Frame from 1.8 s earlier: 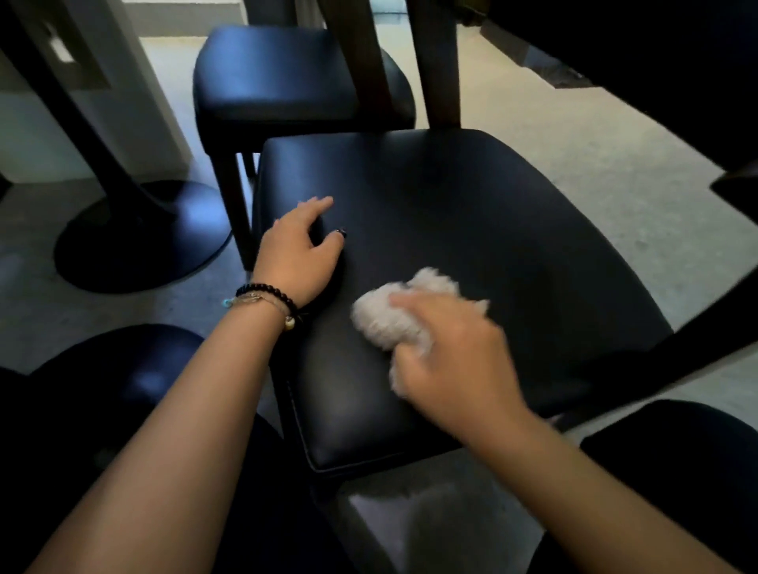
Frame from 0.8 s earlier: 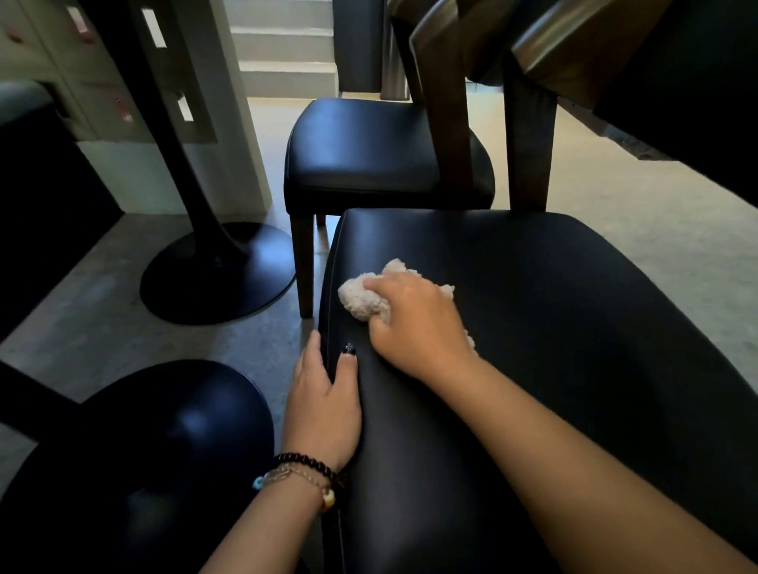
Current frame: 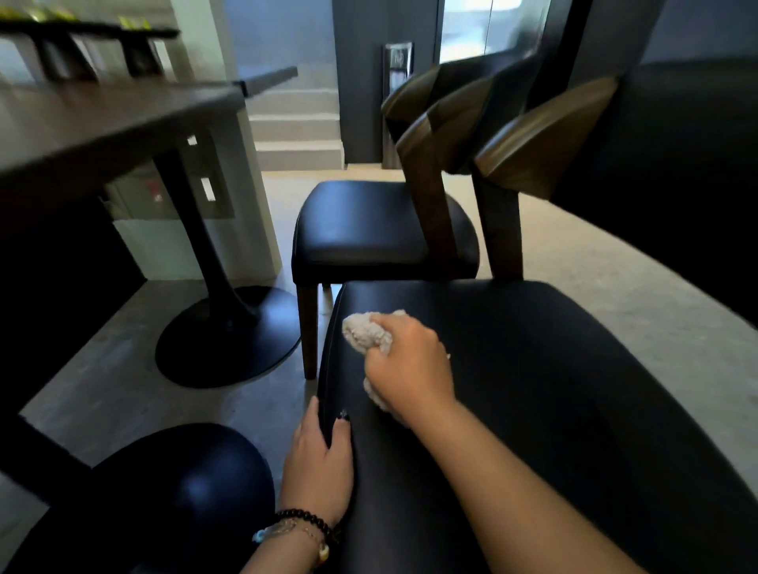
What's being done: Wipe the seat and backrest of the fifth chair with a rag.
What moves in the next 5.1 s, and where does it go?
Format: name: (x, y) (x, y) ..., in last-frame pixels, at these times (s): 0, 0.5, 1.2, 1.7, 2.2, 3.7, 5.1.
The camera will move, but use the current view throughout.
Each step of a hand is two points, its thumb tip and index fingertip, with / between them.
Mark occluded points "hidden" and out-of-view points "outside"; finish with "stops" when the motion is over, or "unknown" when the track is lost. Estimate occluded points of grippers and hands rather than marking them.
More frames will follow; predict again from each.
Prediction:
grey knitted rag: (373, 343) (474, 213) (553, 190) (556, 43) outside outside (732, 82)
black chair with wooden arms: (545, 379) (545, 379) (545, 379) (545, 379) (545, 379) (586, 364) (508, 362)
left hand: (342, 413)/(318, 390) (362, 254)/(336, 234) (416, 148)/(386, 133) outside unknown
right hand: (379, 347)/(365, 315) (455, 186)/(470, 185) (558, 192)/(523, 156) (567, 48)/(508, 29) outside outside/(753, 130) (707, 86)/(681, 100)

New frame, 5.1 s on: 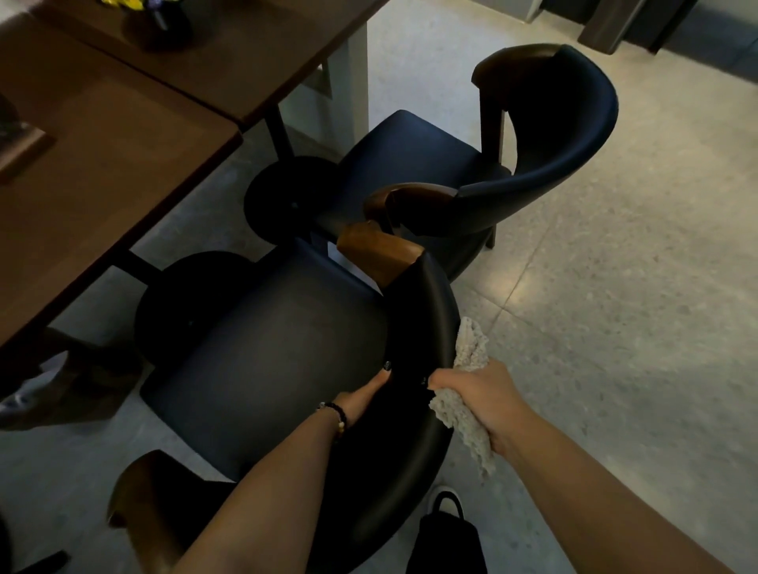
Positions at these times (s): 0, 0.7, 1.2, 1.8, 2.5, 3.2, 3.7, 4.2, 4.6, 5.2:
grey knitted rag: (464, 391) (438, 348) (404, 291) (385, 337) (330, 451) (285, 497) (347, 426) (388, 385) (390, 293) (393, 248)
black chair with wooden arms: (314, 391) (290, 379) (285, 387) (281, 384) (284, 386) (292, 393) (291, 399) (281, 381) (270, 383) (274, 379)
left hand: (387, 365)/(371, 379) (353, 384)/(352, 383) (327, 437)/(321, 429) (326, 437)/(317, 422) (180, 435)/(173, 419) (190, 468)/(184, 428) (221, 471)/(212, 430) (313, 470)/(309, 427) (386, 379)/(355, 376) (387, 384)/(366, 388)
right hand: (426, 384)/(429, 372) (408, 333)/(436, 310) (376, 315)/(382, 297) (363, 378)/(368, 367) (285, 445)/(318, 446) (275, 509)/(291, 485) (330, 418)/(350, 408) (389, 391)/(389, 355) (383, 289)/(384, 264) (352, 251)/(339, 233)

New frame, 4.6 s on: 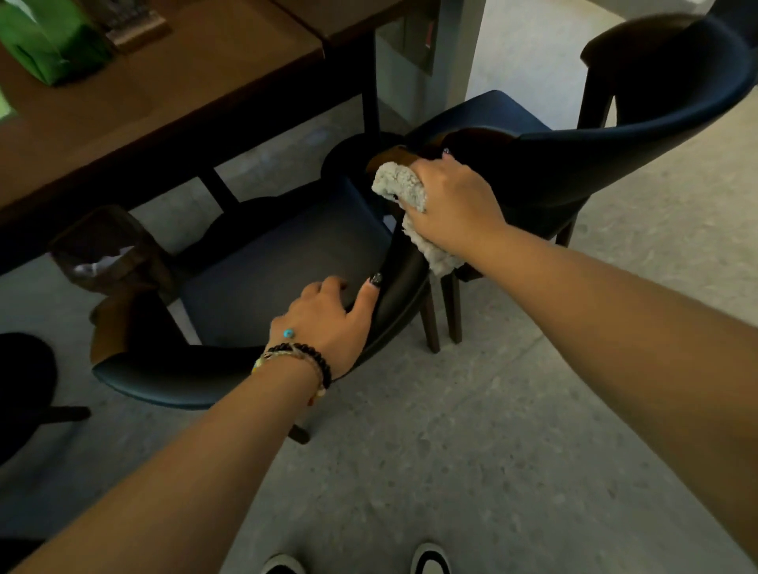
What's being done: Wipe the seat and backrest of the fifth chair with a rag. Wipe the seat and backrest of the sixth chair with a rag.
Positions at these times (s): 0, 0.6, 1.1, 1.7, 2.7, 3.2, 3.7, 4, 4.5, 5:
grey knitted rag: (410, 207) (434, 184) (465, 247) (433, 452) hidden hidden hidden hidden outside outside
black chair with wooden arms: (278, 290) (280, 291) (281, 284) (299, 284) stops
right hand: (403, 198)/(412, 176) (390, 172)/(384, 157) (436, 188)/(431, 184) (456, 238)/(298, 295) unknown

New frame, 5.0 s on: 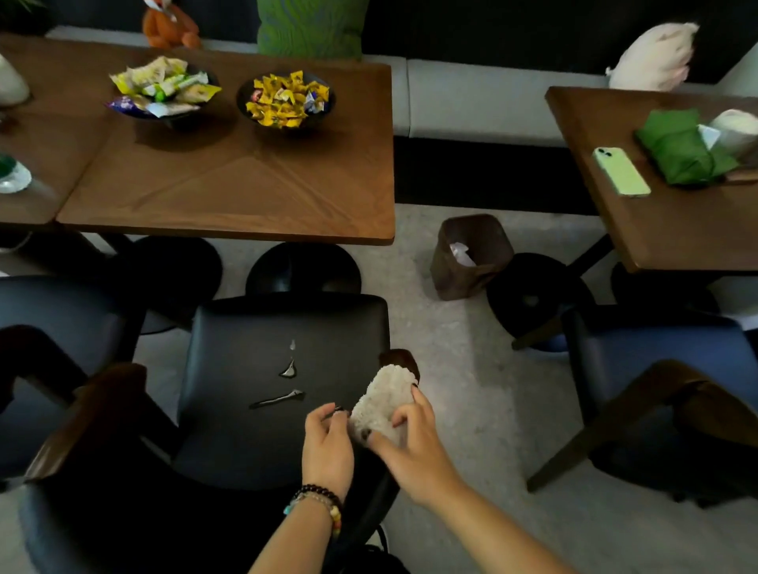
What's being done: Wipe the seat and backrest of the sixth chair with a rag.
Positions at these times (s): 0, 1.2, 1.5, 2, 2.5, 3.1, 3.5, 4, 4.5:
grey knitted rag: (383, 402) (376, 405) (403, 420) (404, 415) (403, 437) (408, 436) (406, 451) (406, 469) (376, 513)
left hand: (342, 413)/(339, 404) (387, 466)/(370, 460) (397, 472)/(380, 472) (402, 480)/(366, 489) (376, 450)/(361, 460) (380, 460)/(362, 458) (368, 458)/(359, 445) (374, 449)/(353, 461) (318, 552)/(288, 550)
right hand: (366, 439)/(385, 426) (369, 403)/(380, 420) (396, 411)/(389, 423) (401, 408)/(389, 413) (407, 426)/(392, 439) (416, 442)/(402, 430) (415, 461)/(405, 437) (404, 473)/(401, 454) (364, 517)/(366, 516)

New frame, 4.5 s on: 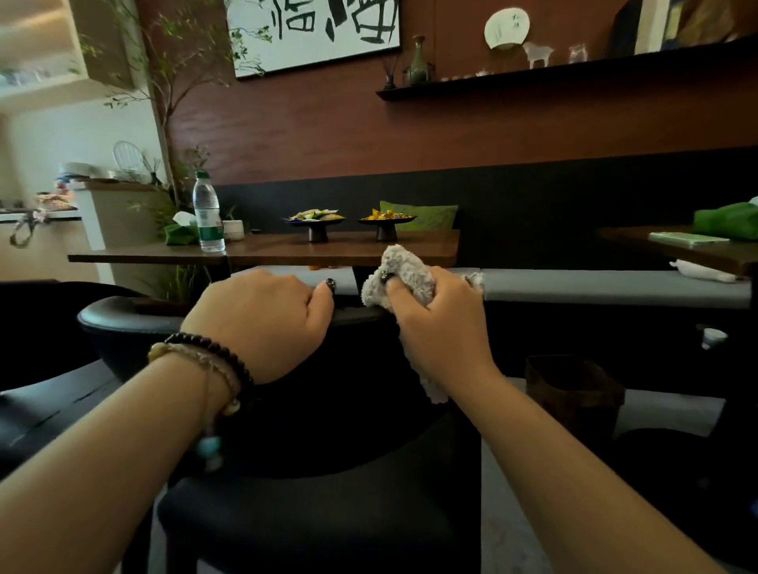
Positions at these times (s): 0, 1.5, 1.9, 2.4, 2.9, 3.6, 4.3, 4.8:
grey knitted rag: (405, 286) (237, 297) (263, 304) (213, 315) (263, 342) (155, 352) (126, 314) (90, 300)
left hand: (331, 279)/(295, 328) (171, 282)/(154, 321) (175, 284)/(154, 326) (112, 207)/(176, 226) (152, 291)/(186, 306) (116, 320)/(194, 303) (96, 280)/(139, 295) (89, 295)/(115, 294)
right hand: (389, 273)/(393, 303) (214, 280)/(236, 311) (237, 277)/(267, 312) (162, 210)/(251, 232) (337, 249)/(368, 227) (345, 238)/(348, 247) (253, 287)/(259, 298) (253, 288)/(259, 301)

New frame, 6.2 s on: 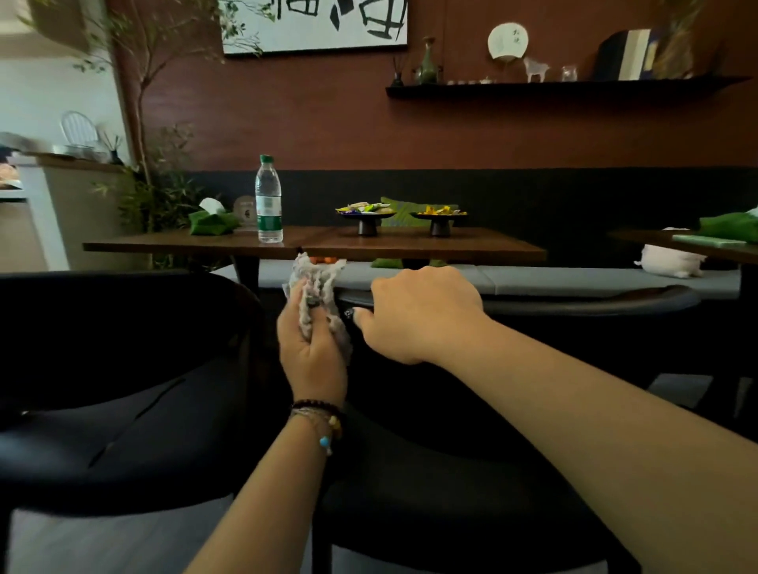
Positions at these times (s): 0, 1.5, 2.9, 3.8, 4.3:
grey knitted rag: (317, 296) (360, 342) (424, 346) (444, 373) (573, 328)
left hand: (312, 303)/(308, 283) (391, 366)/(367, 322) (380, 277)/(372, 311) (377, 273)/(374, 307) (374, 271)/(375, 298)
right hand: (350, 303)/(386, 312) (408, 273)/(449, 306) (419, 388)/(395, 347) (448, 404)/(427, 390) (562, 363)/(573, 312)

